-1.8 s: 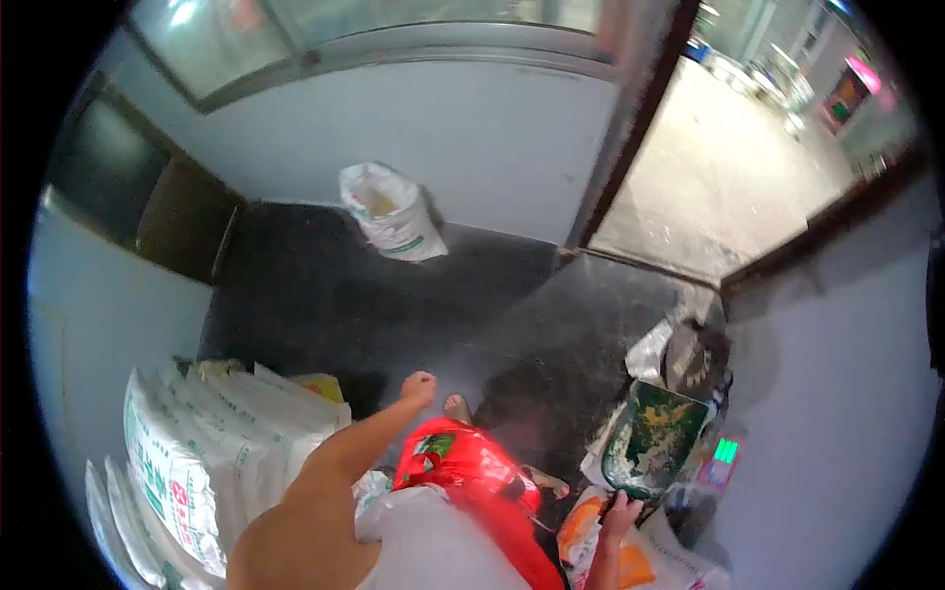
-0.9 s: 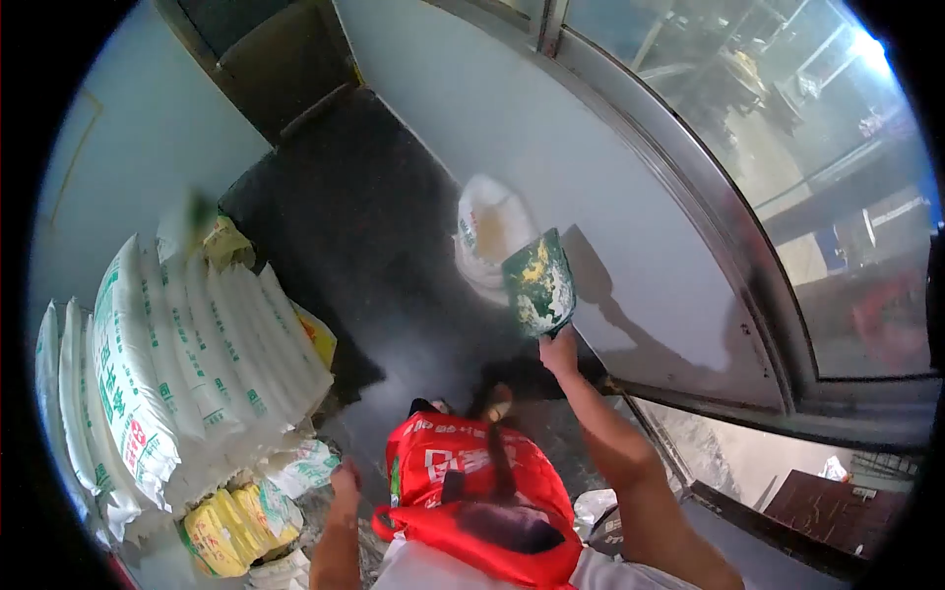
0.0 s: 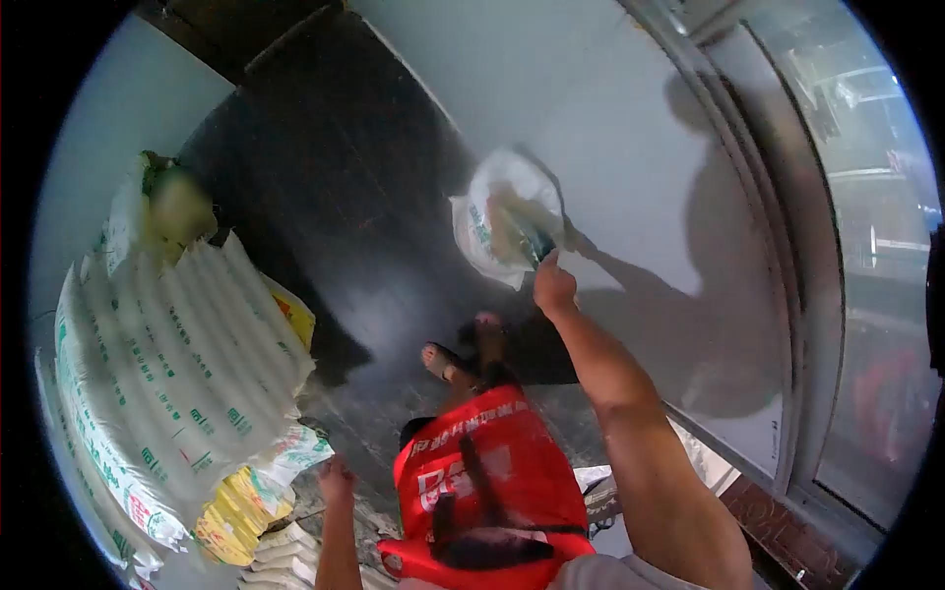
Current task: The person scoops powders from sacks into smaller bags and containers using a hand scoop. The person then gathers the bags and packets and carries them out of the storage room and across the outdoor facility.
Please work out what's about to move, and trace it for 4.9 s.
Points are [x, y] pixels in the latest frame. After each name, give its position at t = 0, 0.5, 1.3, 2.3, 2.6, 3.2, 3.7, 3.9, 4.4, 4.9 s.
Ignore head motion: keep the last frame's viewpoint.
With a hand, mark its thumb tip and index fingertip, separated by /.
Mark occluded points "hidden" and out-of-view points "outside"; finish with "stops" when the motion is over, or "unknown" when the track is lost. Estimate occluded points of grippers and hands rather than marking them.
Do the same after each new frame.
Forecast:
green hand scoop: [529, 239] [512, 213] [519, 218] [467, 364] [393, 420] [341, 421] [449, 569] outside outside outside
left hand: [337, 459]/[339, 458] [384, 464]/[387, 466] [381, 425]/[375, 419] outside outside [407, 571]/[412, 568] [586, 581]/[589, 576] [638, 550]/[637, 548] [677, 553]/[676, 551] [677, 523]/[676, 520]
right hand: [548, 275]/[562, 251] [511, 230]/[522, 224] [521, 241]/[518, 248] [496, 407]/[497, 413] [444, 453]/[448, 456] [409, 447]/[410, 446] [495, 556]/[491, 554] [514, 583]/[511, 582] outside outside

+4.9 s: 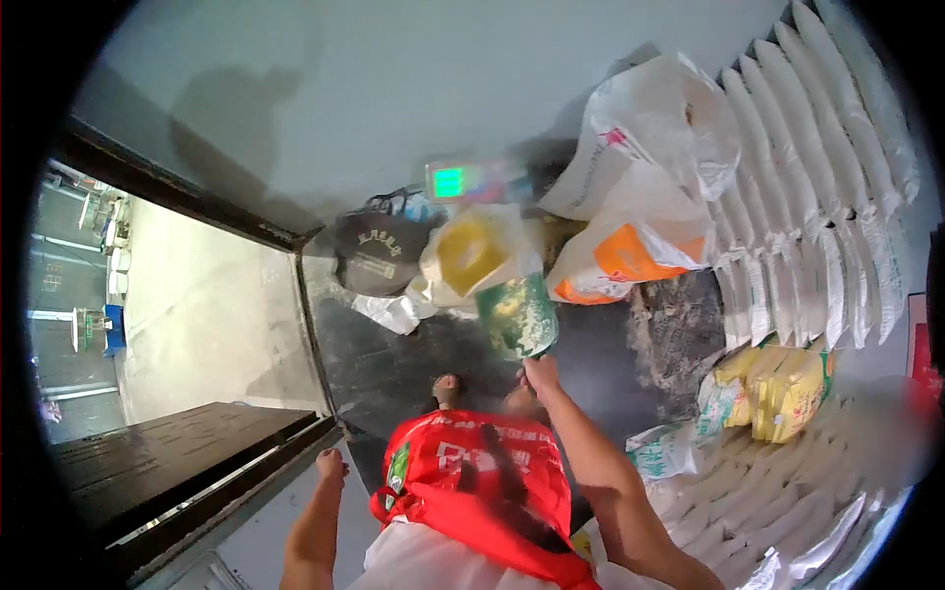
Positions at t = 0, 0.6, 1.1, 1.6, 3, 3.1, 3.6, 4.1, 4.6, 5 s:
green hand scoop: [518, 317] [757, 211] [757, 143] [708, 101] [673, 140] [669, 140] [709, 122] [731, 139] [569, 261] [501, 276]
left hand: [336, 452]/[339, 454] [475, 319]/[474, 323] [496, 254]/[498, 258] [590, 325]/[592, 327] [643, 326]/[635, 325] [642, 321]/[636, 320] [642, 316]/[636, 313] [561, 358]/[559, 356] [459, 447]/[459, 443] [485, 482]/[483, 479]
right hand: [525, 361]/[524, 366] [752, 265]/[750, 266] [766, 181]/[767, 183] [719, 122]/[724, 113] [673, 167]/[672, 169] [672, 168]/[671, 170] [725, 150]/[726, 157] [756, 180]/[757, 191] [611, 295]/[614, 307] [524, 291]/[528, 298]

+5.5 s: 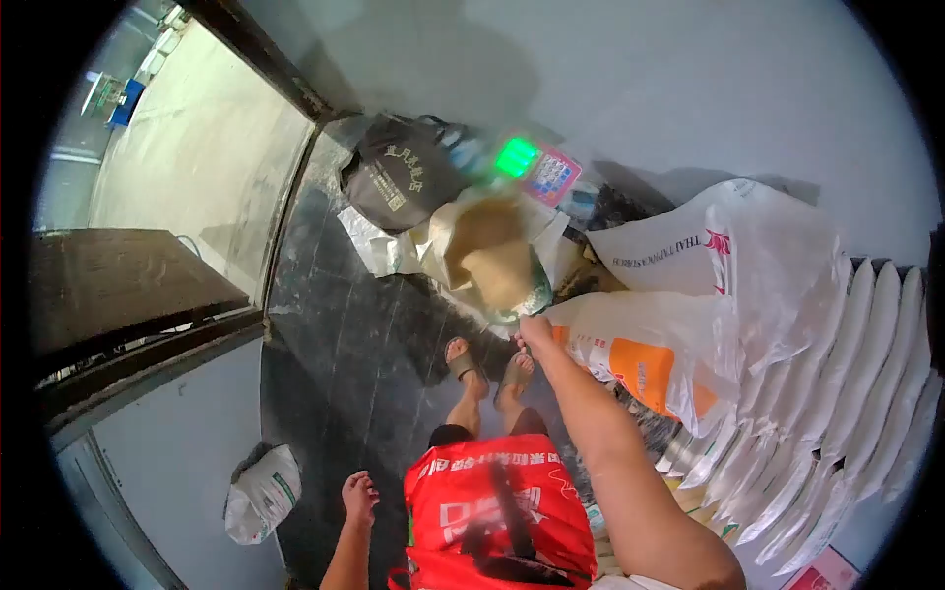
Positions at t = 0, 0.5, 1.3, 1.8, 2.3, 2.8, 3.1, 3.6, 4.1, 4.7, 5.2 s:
green hand scoop: [509, 280] [514, 268] [516, 265] [516, 268] [529, 279] [751, 297] [818, 317] [760, 298] [638, 282] [575, 257] [555, 216]
left hand: [365, 479]/[366, 474] [364, 466]/[366, 462] [362, 459]/[363, 454] [367, 456]/[369, 451] [360, 454]/[362, 449] [373, 386]/[375, 383] [410, 363]/[413, 361] [405, 387]/[405, 376] [376, 331]/[380, 325] [447, 284]/[444, 276] [460, 268]/[453, 267]
right hand: [524, 316]/[519, 331] [523, 312]/[525, 322] [528, 304]/[526, 314] [523, 307]/[525, 318] [542, 321]/[541, 339] [732, 369]/[726, 377] [791, 372]/[784, 383] [738, 365]/[735, 375] [626, 345]/[623, 357] [573, 294]/[571, 301] [559, 234]/[559, 240]

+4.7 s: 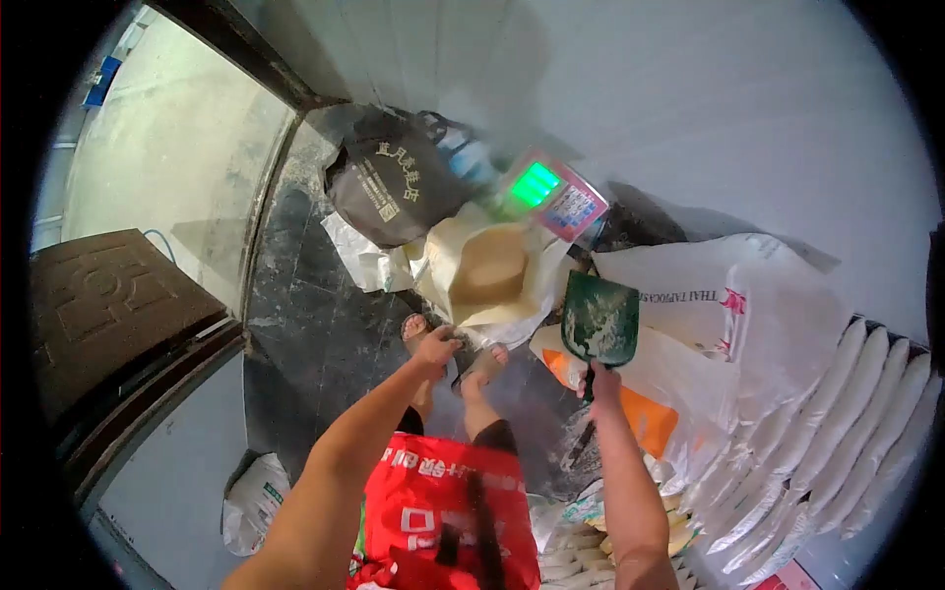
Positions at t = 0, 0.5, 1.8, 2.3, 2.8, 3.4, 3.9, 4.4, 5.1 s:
green hand scoop: [600, 320] [572, 251] [567, 302] [598, 384] [640, 438] [650, 434] [593, 434] [472, 404] [308, 167]
small cream woven bag: [484, 270] [491, 265] [477, 278] [426, 344] [352, 391] [304, 437] [242, 397] [153, 332] [77, 240]
left hand: [458, 343]/[453, 328] [463, 304]/[455, 300] [477, 281]/[464, 287] [408, 343]/[400, 355] [305, 413]/[313, 409] [258, 451]/[268, 454] [206, 414]/[223, 416] [128, 336]/[143, 344] [65, 251]/[73, 250]
right hand: [594, 361]/[591, 369] [575, 272]/[574, 280] [565, 344]/[563, 351] [591, 440]/[590, 446] [628, 486]/[623, 491] [638, 481]/[634, 487] [588, 474]/[587, 474] [479, 451]/[473, 464] [311, 193]/[315, 204]

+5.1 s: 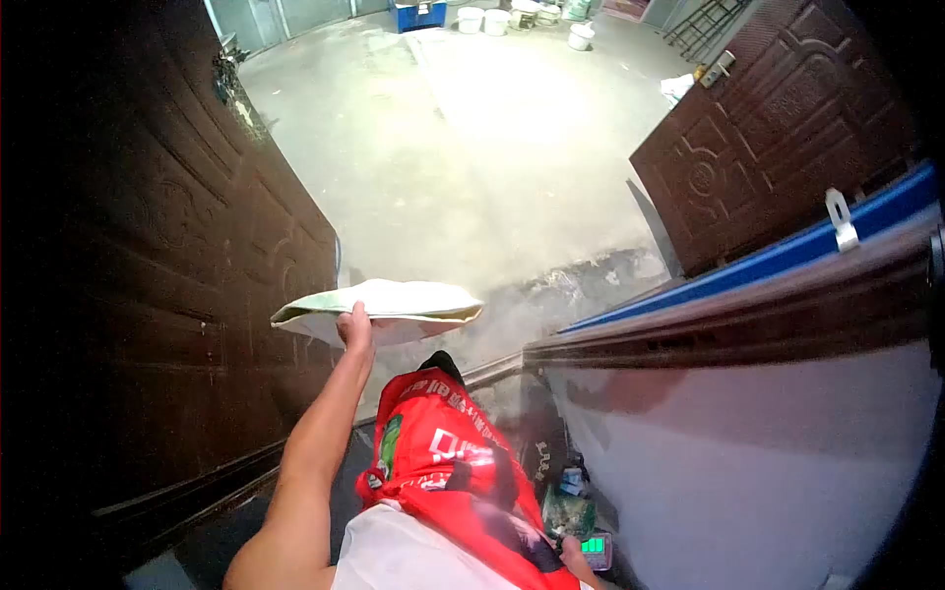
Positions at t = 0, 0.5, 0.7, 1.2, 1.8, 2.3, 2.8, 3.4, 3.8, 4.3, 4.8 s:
green hand scoop: [569, 513] hidden hidden hidden [599, 142] [599, 127] [646, 110] [645, 85] [662, 91] [666, 72] [673, 72]
small cream woven bag: [380, 310] [386, 251] [376, 230] [378, 160] [434, 94] [521, 40] [596, 37] [670, 64] [708, 96] [714, 138] [709, 173]
left hand: [360, 301]/[365, 308] [371, 234]/[370, 242] [365, 209]/[362, 215] [371, 135]/[372, 141] [442, 67]/[442, 74] [528, 23]/[526, 29] [601, 24]/[600, 27] [676, 54]/[670, 54] [715, 88]/[713, 88] [728, 133]/[727, 135] [719, 168]/[717, 167]
right hand: [563, 530]/[559, 533] [511, 378]/[507, 382] [518, 326]/[515, 330] [547, 232]/[544, 234] [590, 148]/[588, 148] [593, 126]/[590, 125] [641, 108]/[638, 105] [640, 81]/[639, 78] [657, 84]/[656, 80] [667, 75]/[667, 72] [669, 77]/[670, 74]

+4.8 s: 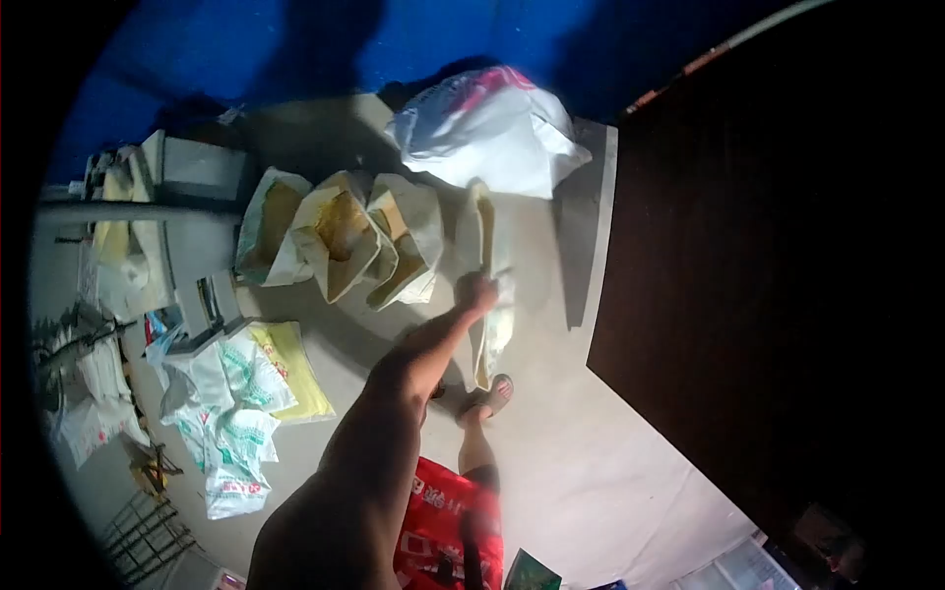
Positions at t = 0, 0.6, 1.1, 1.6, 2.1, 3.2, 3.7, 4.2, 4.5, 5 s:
green hand scoop: [532, 572] [560, 543] [556, 473] [470, 479] [299, 502] [227, 502] [232, 508] [219, 515] [164, 525] [146, 525]
small cream woven bag: [486, 283] [483, 255] [475, 287] stops
left hand: [497, 281]/[485, 289] [454, 285]/[439, 268] [379, 405]/[376, 400] [330, 517]/[330, 510] [283, 524]/[284, 520] [289, 541]/[291, 535] [299, 544]/[302, 537] [269, 574]/[268, 558] [196, 553]/[207, 545] [167, 535]/[165, 520]
right hand: [554, 555]/[550, 562] [545, 571]/[541, 577] [560, 524]/[560, 541] [506, 524]/[512, 529] [346, 539]/[355, 546] [273, 535]/[294, 548] [278, 538]/[295, 549] [266, 552]/[277, 549] [202, 558]/[203, 549] [172, 547]/[174, 533]

